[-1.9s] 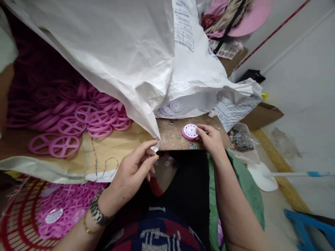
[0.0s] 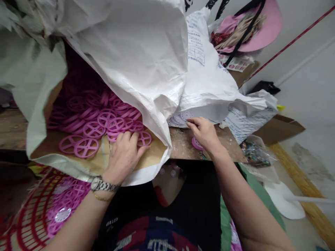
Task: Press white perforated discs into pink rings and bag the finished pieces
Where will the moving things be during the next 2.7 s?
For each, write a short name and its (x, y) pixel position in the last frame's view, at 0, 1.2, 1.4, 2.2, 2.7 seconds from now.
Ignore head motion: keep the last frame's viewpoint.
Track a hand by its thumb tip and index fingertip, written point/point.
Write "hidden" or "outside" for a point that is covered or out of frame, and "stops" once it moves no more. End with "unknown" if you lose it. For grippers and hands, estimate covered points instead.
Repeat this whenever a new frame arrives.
pink spoked ring: (143, 139) (150, 152) (148, 154) (160, 195) (162, 229)
white perforated disc: hidden hidden (185, 119) (171, 188) (165, 214)
left hand: (147, 144)/(139, 135) (155, 159)/(149, 142) (154, 160)/(148, 143) (167, 200)/(158, 162) (162, 228)/(164, 200)
right hand: (188, 123)/(185, 121) (181, 123)/(181, 122) (185, 121)/(186, 122) (175, 191)/(178, 185) (170, 220)/(172, 194)

